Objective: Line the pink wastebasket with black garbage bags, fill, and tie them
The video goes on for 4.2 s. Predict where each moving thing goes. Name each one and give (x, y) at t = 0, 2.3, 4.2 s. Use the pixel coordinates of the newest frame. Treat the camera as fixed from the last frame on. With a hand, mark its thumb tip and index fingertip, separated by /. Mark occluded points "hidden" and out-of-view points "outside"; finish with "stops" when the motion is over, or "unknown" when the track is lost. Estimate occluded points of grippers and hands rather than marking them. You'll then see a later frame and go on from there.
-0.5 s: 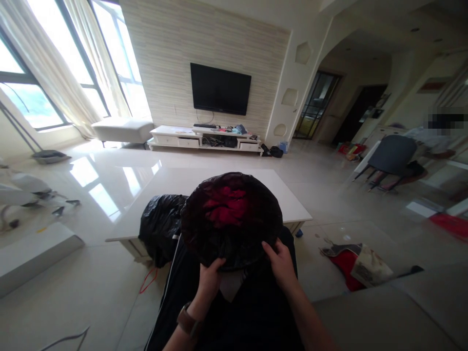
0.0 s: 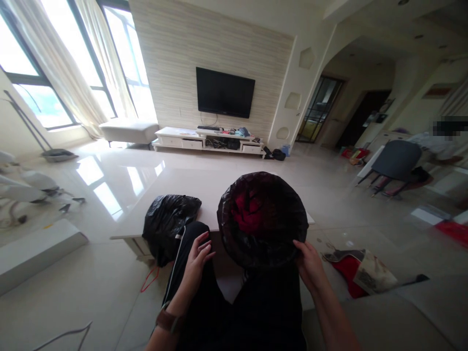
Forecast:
pink wastebasket with black liner: (262, 221) (258, 267) (250, 233)
right hand: (292, 239)/(292, 240) (304, 257)/(301, 253) (290, 217)/(289, 219)

